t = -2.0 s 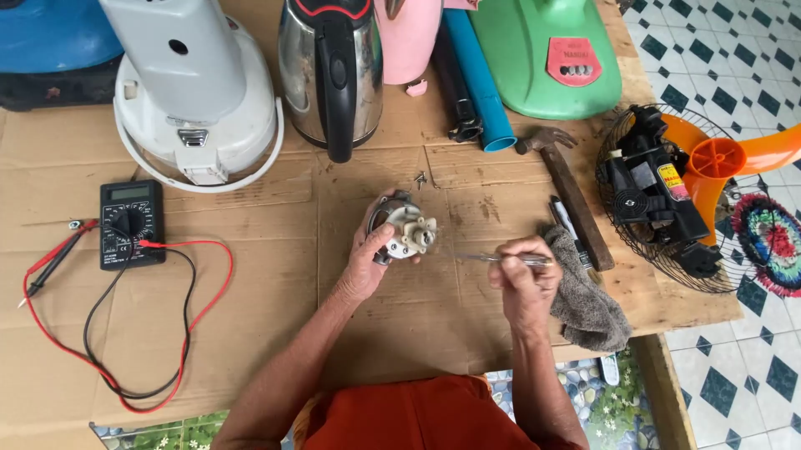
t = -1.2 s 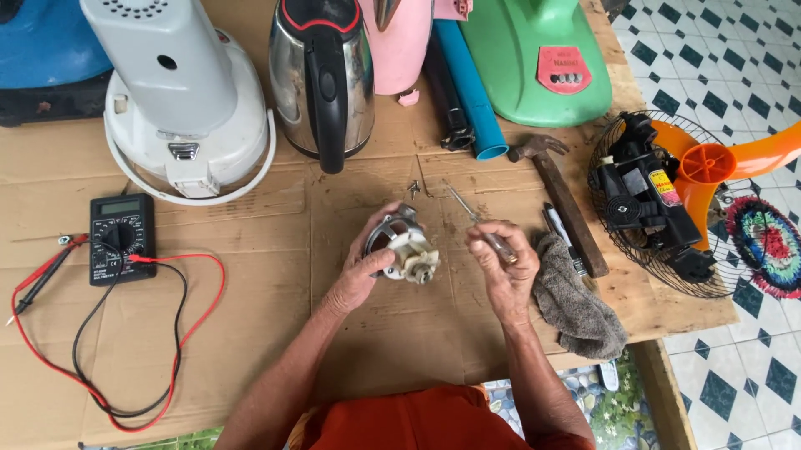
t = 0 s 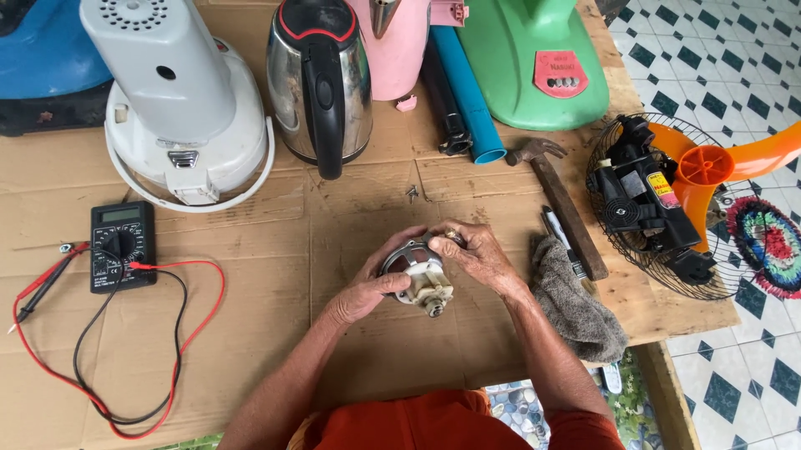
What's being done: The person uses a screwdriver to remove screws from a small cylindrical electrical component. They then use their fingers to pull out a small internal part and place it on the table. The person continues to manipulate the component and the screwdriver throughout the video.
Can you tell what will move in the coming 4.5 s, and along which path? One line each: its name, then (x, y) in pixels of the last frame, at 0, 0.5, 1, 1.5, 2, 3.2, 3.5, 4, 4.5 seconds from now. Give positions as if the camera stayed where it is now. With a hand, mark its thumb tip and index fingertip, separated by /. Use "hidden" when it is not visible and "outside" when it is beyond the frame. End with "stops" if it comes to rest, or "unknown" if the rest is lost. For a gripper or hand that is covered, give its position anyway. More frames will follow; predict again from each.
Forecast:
small cylindrical motor with white plastic top: (419, 275) (431, 279) (435, 282) (427, 280) (418, 267) (430, 259) (429, 254) (433, 264) (439, 263)
clear-handled screwdriver: (449, 236) (446, 236) (430, 238) (419, 234) (475, 242) (480, 272) (480, 276) (457, 227) (441, 191)
left hand: (409, 283)/(421, 227) (426, 298)/(420, 224) (440, 309)/(413, 221) (416, 279)/(401, 214) (418, 268)/(401, 223) (415, 270)/(400, 225) (415, 273)/(403, 223) (398, 261)/(406, 237) (398, 259)/(405, 244)
right hand: (432, 244)/(428, 241) (422, 243)/(422, 237) (409, 254)/(421, 250) (396, 251)/(413, 248) (447, 264)/(441, 225) (446, 284)/(435, 244) (454, 279)/(431, 250) (432, 300)/(427, 250) (427, 198)/(427, 185)

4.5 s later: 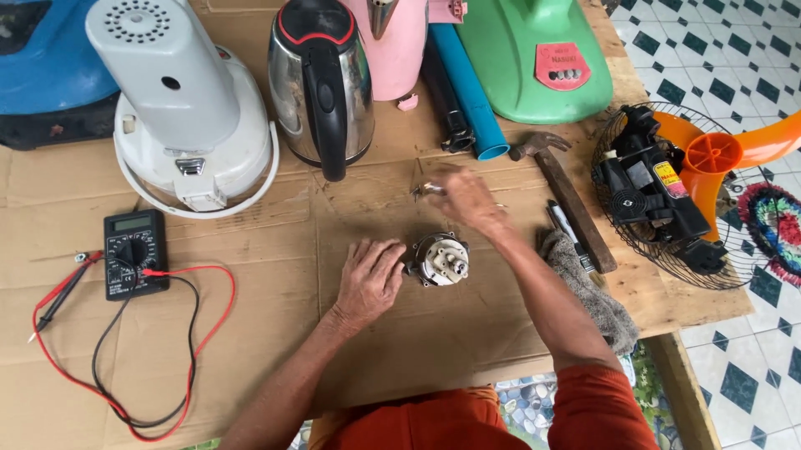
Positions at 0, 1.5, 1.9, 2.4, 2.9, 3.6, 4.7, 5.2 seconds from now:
clear-handled screwdriver: (441, 191) (423, 184) (422, 185) (416, 186) (391, 197) (433, 215) (428, 202) (421, 211)
left hand: (400, 261)/(407, 245) (399, 258)/(404, 251) (399, 260)/(403, 252) (399, 262)/(402, 255) (398, 262)/(400, 255) (398, 264)/(398, 259) (374, 248)/(372, 237) (384, 232)/(382, 222)
right hand: (427, 199)/(426, 186) (418, 196)/(412, 191) (421, 199)/(412, 195) (417, 204)/(409, 198) (390, 210)/(383, 207) (434, 233)/(431, 226) (422, 219)/(421, 216) (413, 228)/(413, 224)

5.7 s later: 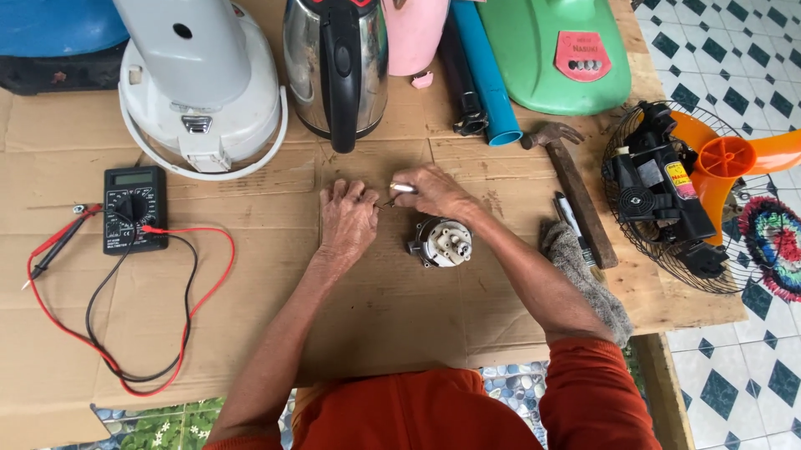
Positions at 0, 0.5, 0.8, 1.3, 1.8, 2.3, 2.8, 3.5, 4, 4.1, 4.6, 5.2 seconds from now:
small cylindrical motor with white plastic top: (444, 243) (444, 243) (444, 243) (444, 243) (444, 243) (444, 243) (444, 243) (444, 243) (435, 235) (432, 228) (440, 216) (440, 216)
clear-handled screwdriver: (405, 189) (467, 192) (477, 211) (487, 220) (482, 221) (482, 219) (474, 213) (458, 210) (469, 210) stops
small metal screw: (377, 204) (372, 206) hidden hidden hidden (371, 208) (415, 233) (435, 226) (400, 196) (408, 201) (435, 200) hidden
left hand: (373, 211)/(373, 203) (369, 209)/(370, 202) (373, 204)/(372, 202) (369, 205)/(369, 199) (366, 208)/(367, 201) (372, 211)/(368, 208) (416, 237)/(416, 233) (437, 228)/(436, 228) (400, 196)/(402, 197) (407, 200)/(408, 198) (434, 196)/(430, 199) (431, 193)/(432, 198)
right hand: (398, 204)/(394, 197) (449, 201)/(447, 193) (459, 216)/(456, 210) (468, 224)/(466, 218) (467, 226)/(465, 221) (467, 221)/(466, 214) (464, 218)/(466, 212) (478, 228)/(453, 206) (439, 263)/(442, 207) (436, 256)/(440, 202) (438, 245)/(443, 189) (435, 245)/(442, 189)

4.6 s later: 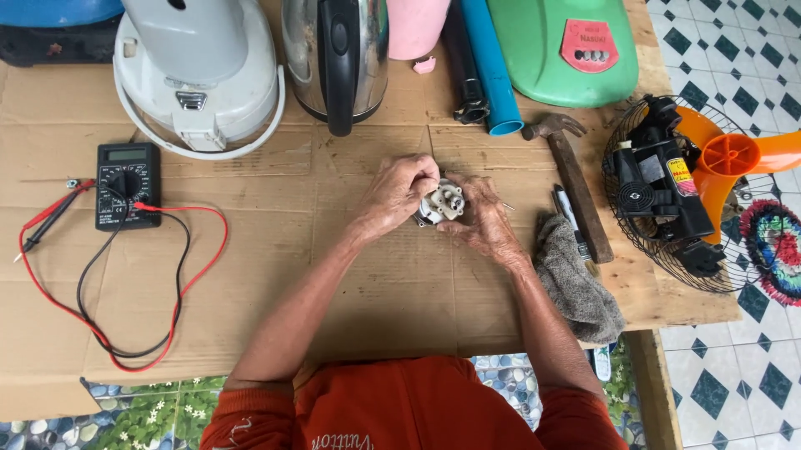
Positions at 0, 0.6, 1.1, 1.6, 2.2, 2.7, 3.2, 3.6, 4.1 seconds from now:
small cylindrical motor with white plastic top: (442, 204) (442, 204) (441, 207) (440, 208) (435, 210) (433, 207) (432, 209) (433, 208) (428, 214)
left hand: (437, 183)/(432, 186) (433, 179)/(435, 185) (433, 185)/(430, 192) (433, 193)/(433, 199) (429, 192)/(434, 192) (434, 191)/(436, 184) (440, 186)/(436, 182) (396, 170)/(399, 169) (367, 203)/(364, 196)
right hand: (439, 234)/(446, 177) (435, 234)/(445, 177) (433, 234)/(444, 178) (432, 235)/(440, 178) (432, 236)/(440, 181) (429, 232)/(441, 176) (425, 234)/(441, 183) (430, 234)/(445, 181) (398, 185)/(390, 175)

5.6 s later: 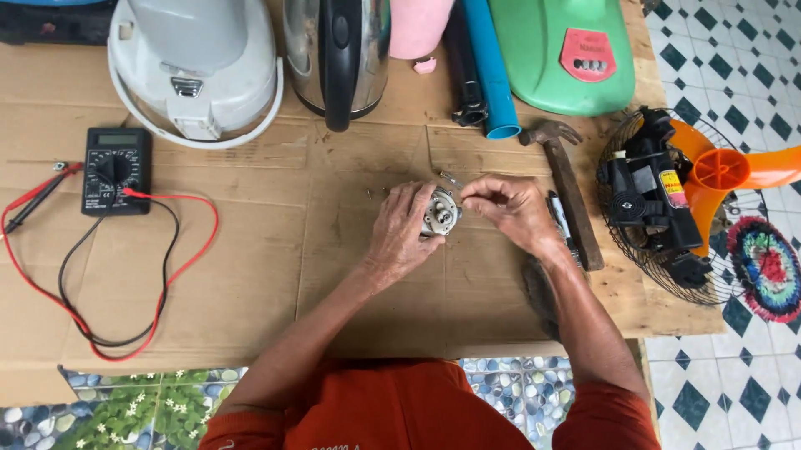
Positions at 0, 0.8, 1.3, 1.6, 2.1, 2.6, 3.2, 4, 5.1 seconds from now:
small cylindrical motor with white plastic top: (438, 212) (436, 213) (437, 215) (436, 216) (436, 213) (434, 213) (439, 219) (403, 199) (414, 211)
clear-handled screwdriver: (456, 183) (456, 183) (456, 183) (456, 183) (456, 183) (456, 183) (456, 183) (456, 183) (494, 170)
left hand: (438, 243)/(434, 184) (436, 240)/(431, 186) (438, 240)/(432, 189) (438, 243)/(431, 190) (439, 239)/(430, 190) (440, 240)/(423, 190) (448, 257)/(423, 194) (376, 165)/(403, 170) (393, 214)/(416, 181)
right hand: (464, 208)/(462, 198) (457, 203)/(453, 201) (456, 206)/(450, 207) (456, 208)/(451, 205) (457, 207)/(458, 206) (463, 211)/(461, 190) (437, 231)/(454, 197) (418, 206)/(419, 146) (473, 168)/(569, 113)

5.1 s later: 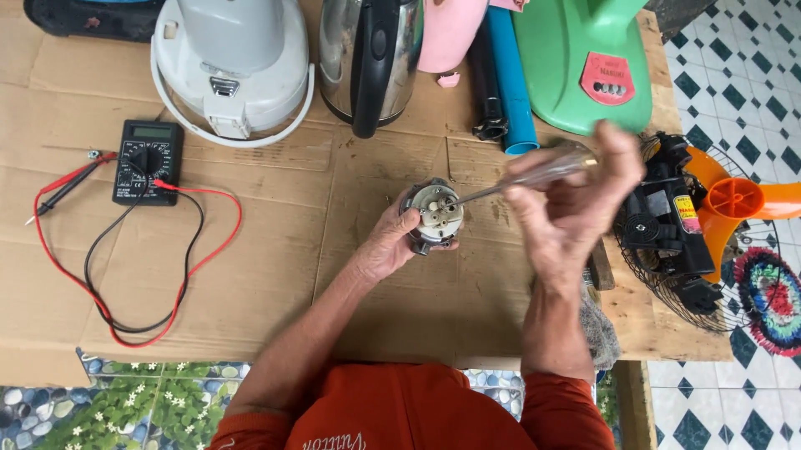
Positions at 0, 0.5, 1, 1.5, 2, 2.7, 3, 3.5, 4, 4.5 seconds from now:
clear-handled screwdriver: (526, 176) (492, 187) (492, 187) (489, 188) (488, 202) (492, 212) stops
right hand: (503, 174)/(606, 125) (477, 190)/(539, 136) (471, 191)/(529, 132) (466, 193)/(539, 130) (482, 204)/(496, 170) (494, 214)/(496, 198) (481, 213)/(503, 192) (479, 211)/(490, 182) (479, 216)/(499, 195) (483, 209)/(490, 195)

